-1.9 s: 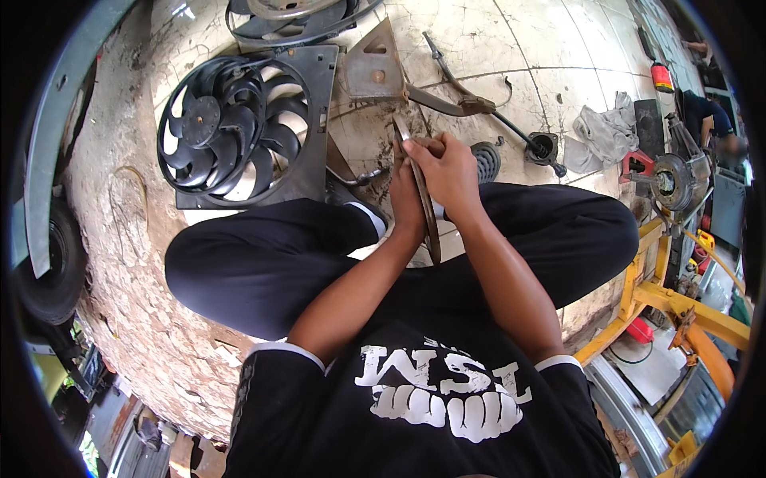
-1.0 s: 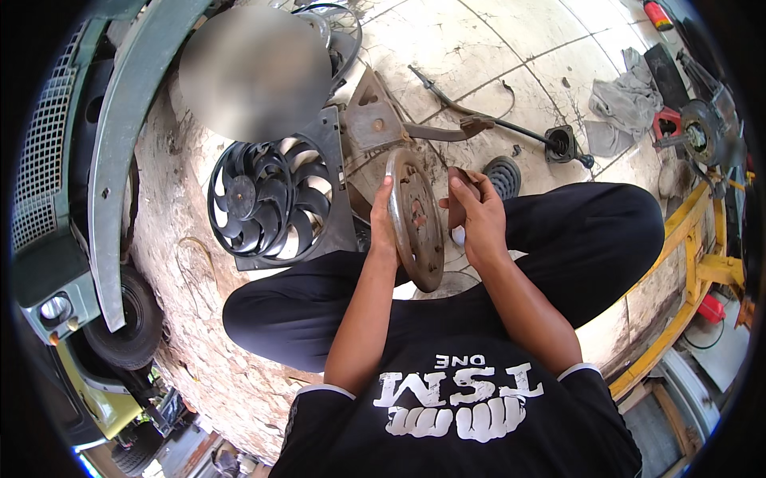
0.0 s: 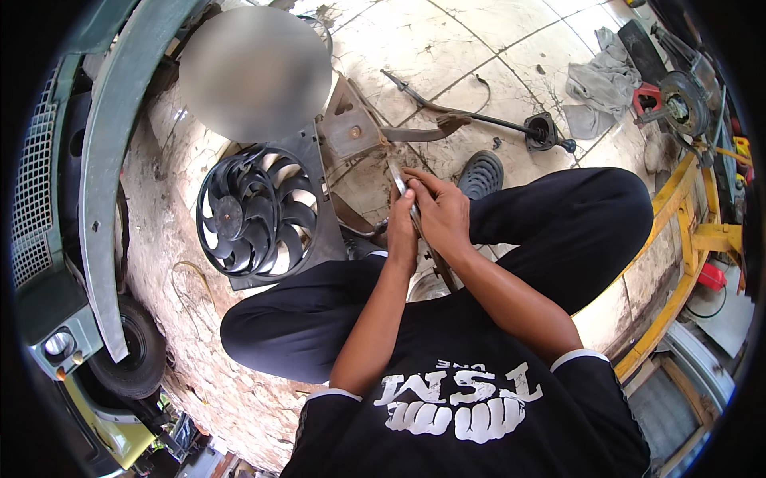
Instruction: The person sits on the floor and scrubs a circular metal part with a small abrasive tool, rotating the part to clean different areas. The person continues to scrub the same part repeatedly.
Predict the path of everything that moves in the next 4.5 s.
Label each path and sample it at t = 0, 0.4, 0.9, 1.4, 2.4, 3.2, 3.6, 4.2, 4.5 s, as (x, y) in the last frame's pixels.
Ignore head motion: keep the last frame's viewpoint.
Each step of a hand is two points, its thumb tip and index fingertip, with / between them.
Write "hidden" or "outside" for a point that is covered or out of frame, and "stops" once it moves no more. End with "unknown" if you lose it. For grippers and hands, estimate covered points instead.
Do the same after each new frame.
round rusty metal backing plate: (419, 222) (416, 228) (413, 231) (410, 228) (413, 225) (400, 218) (401, 216) (388, 201) (392, 196)
small folded brown sandpaper: (410, 178) (402, 164) (401, 175) (402, 185) (404, 177) (428, 165) (429, 167) (422, 173) (419, 190)
left hand: (407, 192)/(415, 177) (398, 201)/(411, 188) (387, 201)/(407, 189) (385, 202)/(408, 189) (388, 199)/(411, 193) (368, 186)/(391, 179) (374, 180)/(403, 184) (335, 211)/(365, 180) (341, 205)/(366, 186)
right hand: (412, 179)/(411, 169) (404, 175)/(401, 167) (401, 181)/(399, 173) (400, 184)/(398, 174) (408, 172)/(405, 171) (423, 160)/(422, 153) (424, 161)/(422, 155) (413, 163)/(411, 156) (407, 180)/(407, 171)

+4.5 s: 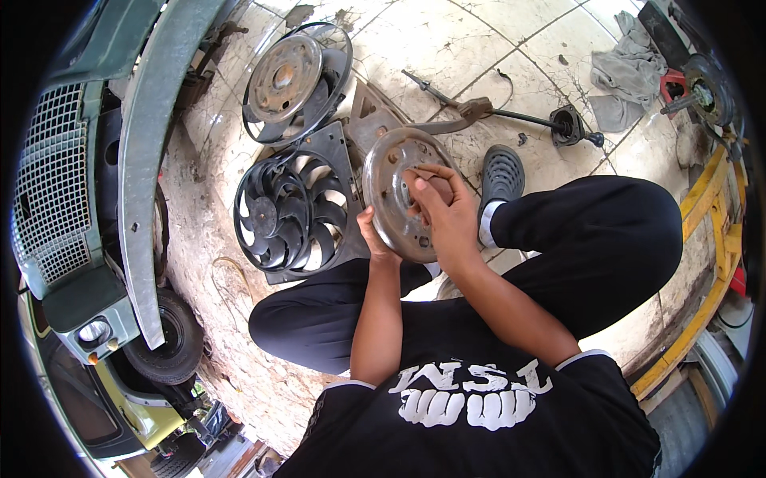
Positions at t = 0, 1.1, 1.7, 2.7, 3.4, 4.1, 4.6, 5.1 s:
round rusty metal backing plate: (414, 194) (421, 187) (424, 200) (389, 176) (355, 170) (353, 181) (370, 194) (380, 209)
small folded brown sandpaper: (433, 188) (434, 178) (432, 181) (442, 171) hidden hidden hidden (479, 137)
left hand: (363, 203)/(389, 184) (358, 184)/(380, 181) (400, 205)/(415, 198) (357, 240)/(360, 198) (336, 269)/(326, 214) (293, 256)/(293, 218) (279, 242)/(320, 186) (325, 226)/(357, 187)
right hand: (420, 179)/(422, 170) (422, 176)/(433, 162) (422, 171)/(423, 168) (431, 163)/(435, 156) (444, 156)/(441, 135) (449, 136)/(447, 101) (445, 145)/(442, 134) (463, 144)/(472, 126)

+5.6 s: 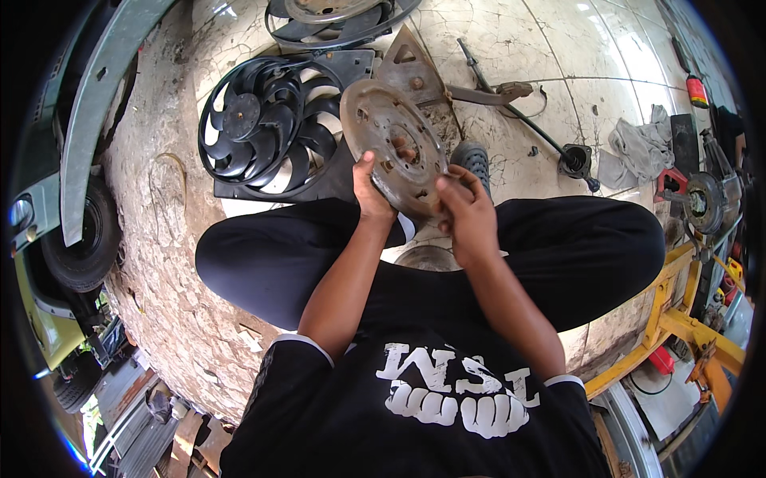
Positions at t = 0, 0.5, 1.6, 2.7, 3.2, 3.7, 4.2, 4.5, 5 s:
round rusty metal backing plate: (396, 147) (391, 168) (394, 168) (395, 163) (399, 156) (426, 175) (430, 170) (431, 166) (435, 165)
small folded brown sandpaper: (455, 191) (438, 212) (448, 222) (452, 218) (442, 196) (446, 192) (453, 196) (447, 172) (455, 193)
left hand: (367, 152)/(396, 136) (362, 165)/(387, 156) (383, 172)/(397, 166) (381, 158)/(395, 153) (370, 141)/(383, 133) (402, 150)/(415, 150) (405, 142)/(413, 145) (405, 138)/(413, 143) (407, 136)/(413, 143)
right hand: (441, 177)/(446, 172) (417, 205)/(427, 211) (434, 212)/(437, 220) (443, 207)/(447, 213) (447, 180)/(443, 177) (435, 188)/(439, 184) (436, 194)/(447, 193) (432, 177)/(444, 176) (439, 188)/(450, 188)

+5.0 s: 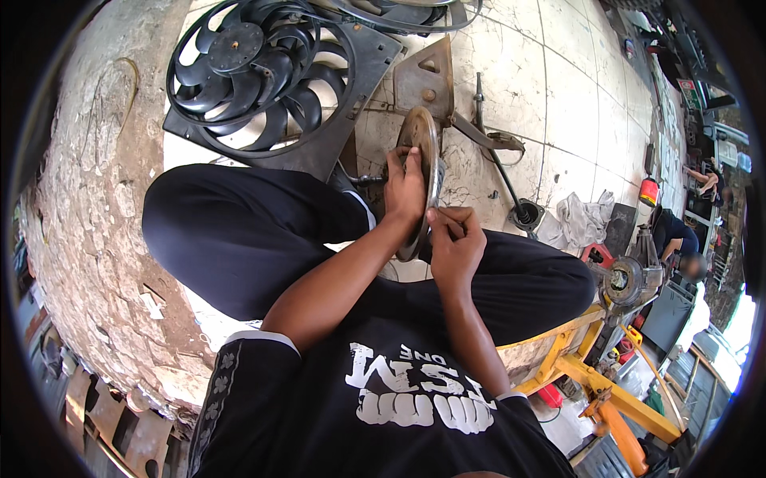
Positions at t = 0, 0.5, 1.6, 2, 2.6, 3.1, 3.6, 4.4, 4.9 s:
round rusty metal backing plate: (423, 183) (421, 181) (421, 184) (419, 184) (419, 185) (415, 173) (413, 179) (415, 187) (403, 189)
small folded brown sandpaper: (443, 220) (439, 224) (443, 218) (443, 203) (438, 229) (470, 207) (482, 222) (452, 200) (429, 193)
left hand: (412, 146)/(406, 152) (409, 144)/(403, 148) (412, 152)/(405, 150) (410, 152)/(407, 152) (410, 149)/(407, 149) (408, 131)/(405, 136) (407, 138)/(399, 134) (425, 119)/(425, 128) (432, 141)/(425, 131)
right hand: (430, 210)/(438, 213) (426, 215)/(436, 220) (429, 211)/(439, 219) (427, 204)/(437, 210) (425, 219)/(436, 223) (456, 200)/(460, 194) (481, 212)/(476, 205) (439, 191)/(438, 190) (420, 177)/(423, 185)

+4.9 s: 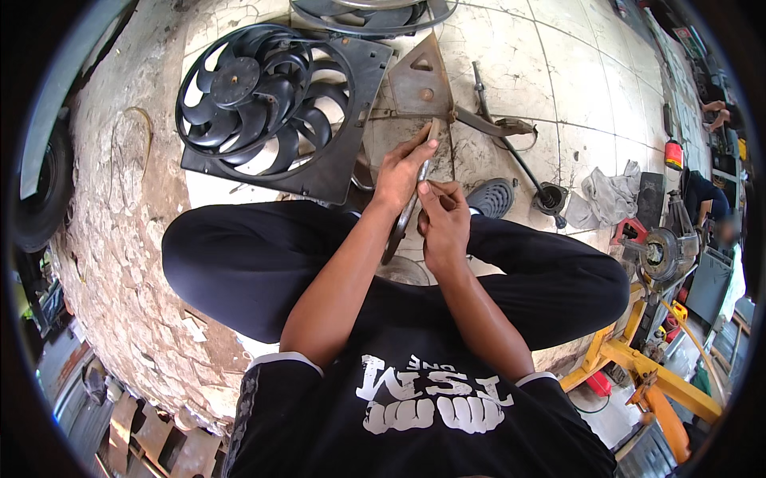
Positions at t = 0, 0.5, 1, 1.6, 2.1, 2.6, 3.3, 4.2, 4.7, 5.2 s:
round rusty metal backing plate: (414, 191) (412, 192) (410, 190) (409, 192) (412, 193) (422, 202) (427, 204) (436, 214) (422, 208) (422, 207)
small folded brown sandpaper: (437, 191) (440, 168) (427, 203) (422, 206) (429, 192) (447, 184) (449, 183) (465, 171) (434, 209) (438, 178)
left hand: (431, 139)/(427, 130) (419, 139)/(422, 146) (417, 137)/(417, 143) (410, 139)/(415, 141) (414, 139)/(422, 149) (425, 146)/(429, 163) (433, 158)/(437, 174) (445, 171)/(446, 181) (427, 159)/(429, 176) (423, 149)/(431, 167)
right hand: (425, 177)/(430, 184) (425, 165)/(432, 176) (414, 187)/(422, 198) (409, 193)/(414, 203) (418, 180)/(425, 192) (434, 178)/(443, 191) (443, 176)/(447, 189) (462, 158)/(465, 172) (436, 185)/(437, 195) (432, 170)/(440, 188)

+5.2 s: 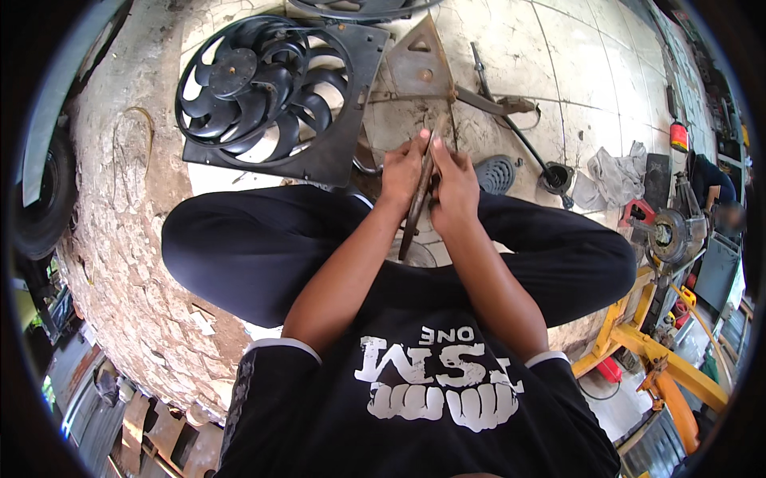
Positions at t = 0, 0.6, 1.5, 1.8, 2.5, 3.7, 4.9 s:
round rusty metal backing plate: (425, 186) (426, 182) (430, 177) (430, 170) (438, 170) (433, 164) (436, 176)
small folded brown sandpaper: (439, 155) (441, 163) (476, 191) (532, 156) (480, 150) (503, 143) (496, 143)
left hand: (424, 127)/(433, 146) (419, 121)/(430, 149) (433, 131)/(429, 126) (453, 147)/(436, 118) (461, 149)/(478, 113) (480, 151)/(471, 147) (481, 156)/(470, 112)
right hand: (433, 147)/(442, 165) (428, 157)/(436, 169) (488, 170)/(477, 176) (542, 144)/(526, 135) (494, 137)/(479, 139) (518, 133)/(514, 127) (503, 142)/(502, 142)

